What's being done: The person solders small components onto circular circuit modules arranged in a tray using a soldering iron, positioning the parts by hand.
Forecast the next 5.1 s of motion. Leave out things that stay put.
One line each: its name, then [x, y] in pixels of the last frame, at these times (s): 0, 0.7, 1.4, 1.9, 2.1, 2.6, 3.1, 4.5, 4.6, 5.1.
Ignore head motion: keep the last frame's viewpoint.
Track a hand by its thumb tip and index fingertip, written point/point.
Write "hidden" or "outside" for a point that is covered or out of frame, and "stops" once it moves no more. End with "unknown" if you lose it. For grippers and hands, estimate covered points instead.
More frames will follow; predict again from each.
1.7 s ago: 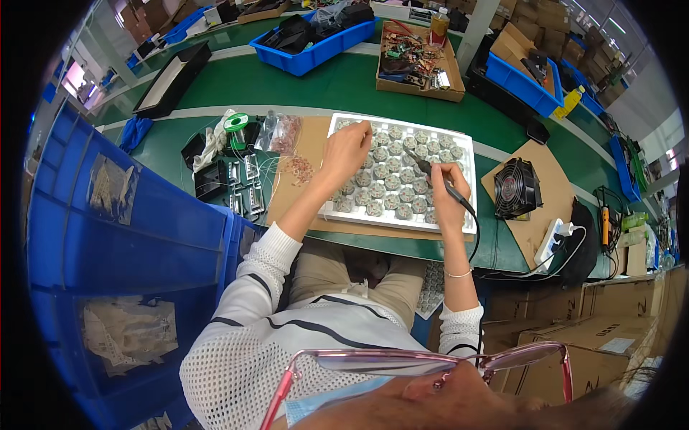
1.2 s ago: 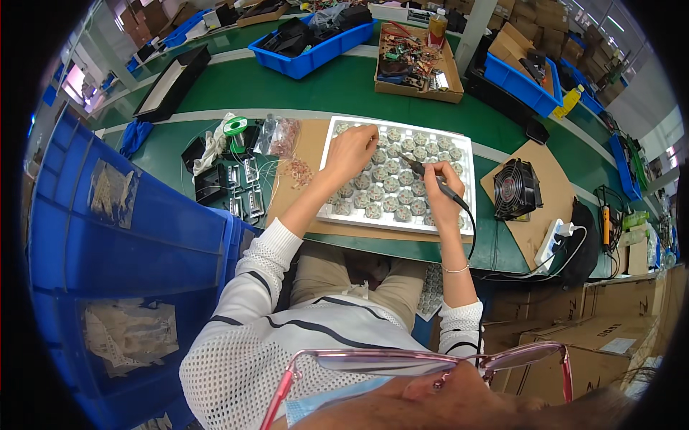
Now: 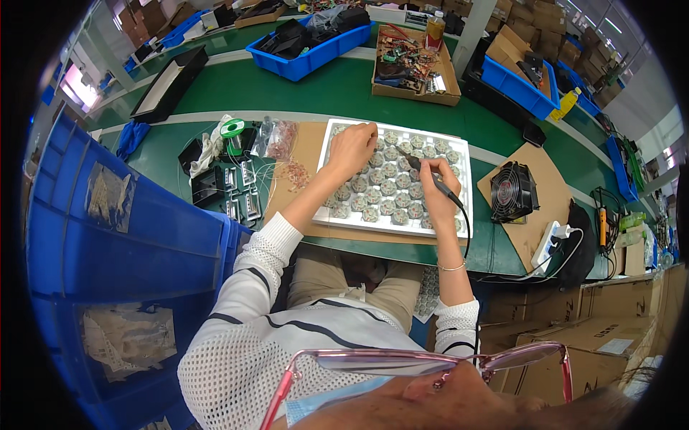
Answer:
black soldering iron: [430, 175] [426, 174] [430, 166] [425, 163] [426, 163] [430, 165] [430, 170] [443, 174] stops
left hand: [374, 139]/[371, 136] [376, 139]/[372, 137] [374, 124]/[373, 123] [376, 124]/[377, 123] [377, 124]/[376, 123] [379, 126]/[378, 126] [383, 133]/[380, 132] [388, 134]/[386, 132] [393, 135]/[390, 133] [398, 134]/[395, 133]
right hand: [424, 163]/[424, 166] [421, 165]/[422, 166] [424, 157]/[423, 153] [420, 155]/[418, 149] [420, 155]/[418, 150] [424, 156]/[423, 150] [426, 161]/[423, 157] [439, 165]/[435, 161] stops

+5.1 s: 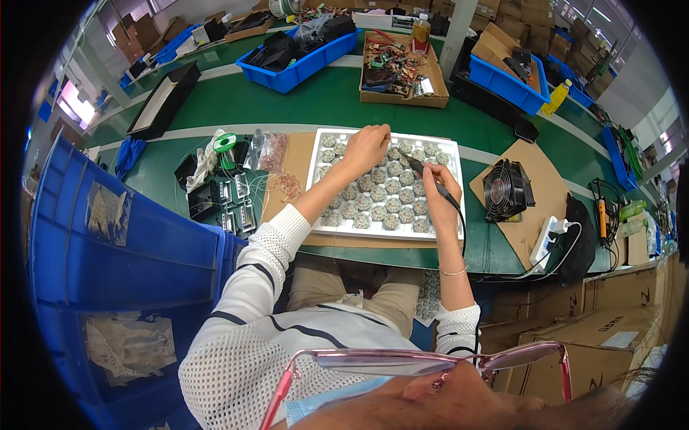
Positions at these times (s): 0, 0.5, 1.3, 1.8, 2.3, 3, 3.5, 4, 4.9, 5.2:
black soldering iron: [431, 180] [430, 179] [431, 185] [429, 185] [436, 196] [431, 197] [434, 207] [432, 207] [429, 217] [429, 217]
left hand: [386, 140]/[383, 138] [385, 139]/[383, 138] [384, 147]/[381, 146] [389, 150]/[386, 148] [383, 155]/[380, 152] [390, 160]/[389, 156] [386, 164]/[386, 161] [390, 166]/[388, 163] [385, 174]/[382, 169] [386, 176]/[385, 172]
right hand: [425, 170]/[424, 167] [425, 171]/[423, 168] [427, 175]/[425, 174] [425, 176]/[423, 175] [434, 187]/[431, 184] [427, 190]/[426, 187] [434, 200]/[431, 197] [429, 199]/[427, 197] [429, 209]/[427, 205] [427, 212]/[425, 207]

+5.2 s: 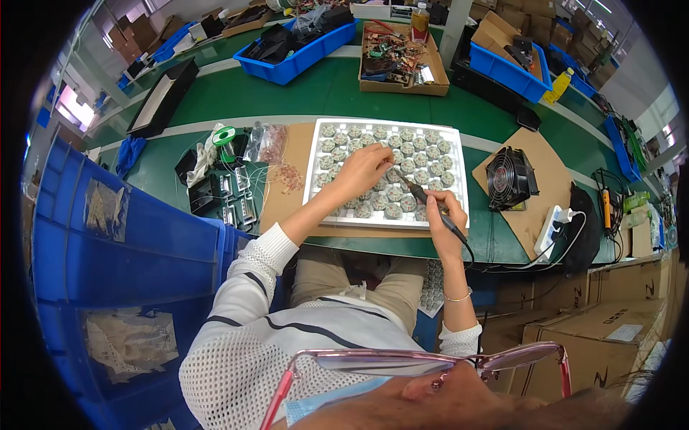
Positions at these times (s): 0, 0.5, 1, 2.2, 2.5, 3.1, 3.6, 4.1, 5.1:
black soldering iron: [432, 205] [436, 214] [434, 212] [436, 223] [432, 222] [440, 228] [437, 230] [436, 231] [444, 228]
left hand: [388, 165]/[387, 161] [389, 171]/[386, 167] [389, 171]/[387, 168] [385, 180]/[383, 176] [385, 181]/[383, 177] [386, 188]/[385, 184] [388, 191]/[387, 186] [389, 194]/[390, 188] [382, 213]/[382, 206]
right hand: [429, 200]/[427, 195] [436, 210]/[433, 205] [434, 209]/[432, 204] [435, 220]/[432, 216] [432, 220]/[430, 215] [440, 224]/[437, 220] [438, 227]/[435, 222] [437, 227]/[434, 224] [448, 224]/[443, 220]

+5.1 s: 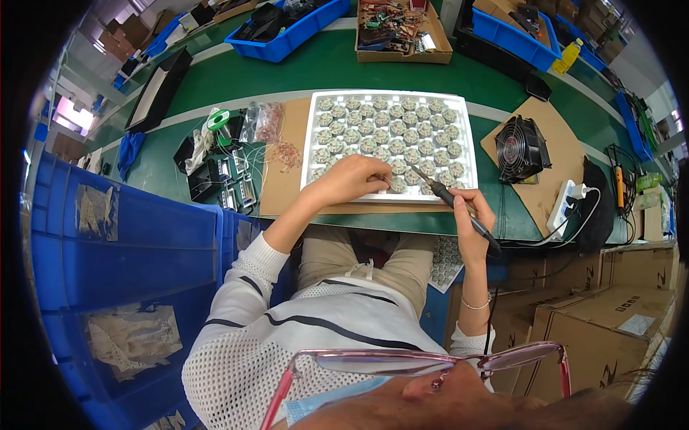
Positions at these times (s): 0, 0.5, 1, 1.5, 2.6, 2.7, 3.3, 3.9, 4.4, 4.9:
black soldering iron: [452, 202] [450, 206] [450, 206] [451, 204] [458, 201] [459, 200] [461, 194] [424, 170] [426, 170] [433, 170]
small component with thin wire leads: hidden [386, 167] [382, 167] hidden hidden hidden [386, 163] [401, 164] [408, 166] [400, 163]
left hand: [385, 188]/[386, 181] [387, 171]/[385, 168] [385, 171]/[382, 167] [382, 191]/[389, 186] [380, 192]/[386, 189] [381, 192]/[386, 189] [387, 168]/[387, 166] [396, 166]/[398, 161] [399, 169]/[400, 162] [396, 163]/[395, 165]
right hand: [456, 198]/[451, 193] [453, 202]/[449, 197] [456, 202]/[450, 198] [459, 200]/[452, 195] [466, 199]/[458, 193] [467, 198]/[458, 192] [465, 193]/[458, 187] [414, 173]/[411, 167] [409, 174]/[415, 167] [417, 177]/[422, 171]

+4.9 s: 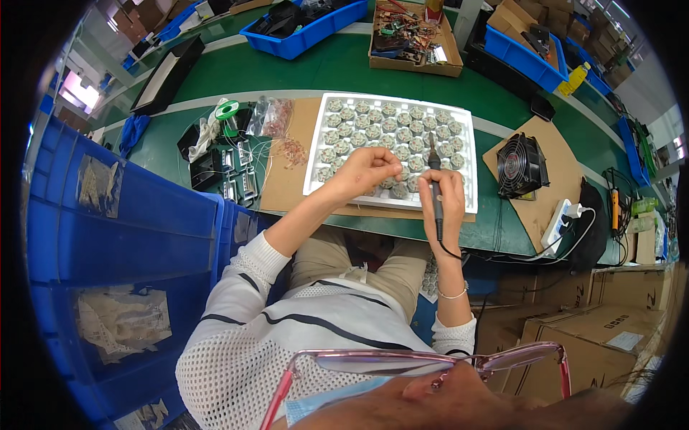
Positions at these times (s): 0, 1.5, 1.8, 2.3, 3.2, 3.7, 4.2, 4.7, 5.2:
black soldering iron: [435, 178] [444, 213] [445, 213] [445, 213] [446, 213] [449, 214] [444, 216] stops
left hand: [399, 169]/[398, 171] [394, 179]/[385, 175] [395, 179]/[385, 175] [394, 178]/[384, 176] [394, 179]/[390, 177] [392, 163]/[385, 162] [393, 177]/[393, 172] stops
right hand: [418, 184]/[424, 178] [444, 213]/[444, 206] [445, 211]/[445, 205] unknown

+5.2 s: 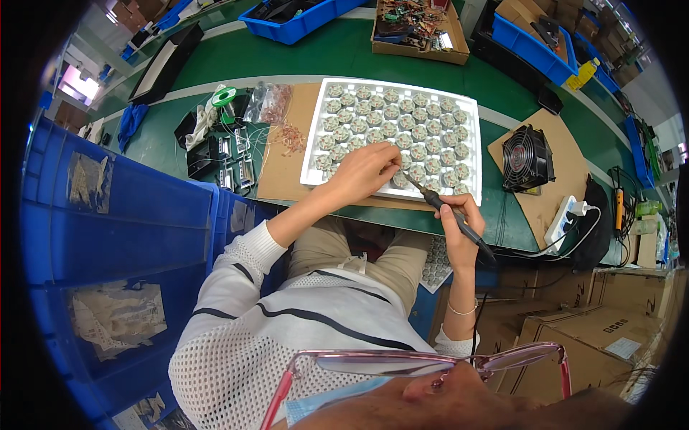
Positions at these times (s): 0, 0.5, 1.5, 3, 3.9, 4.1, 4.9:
black soldering iron: [445, 209] [444, 208] [451, 211] [446, 189] [428, 182] [429, 188] [426, 195]
left hand: [395, 169]/[394, 163] [398, 171]/[396, 166] [394, 167]/[393, 162] [390, 173]/[391, 166] [397, 173]/[398, 171] [395, 176]/[398, 173] [400, 180]/[401, 177]
right hand: [442, 208]/[442, 202] [441, 208]/[442, 203] [449, 206]/[448, 202] [435, 191]/[430, 184] [407, 191]/[414, 180] [408, 194]/[416, 185] [416, 196]/[418, 188]

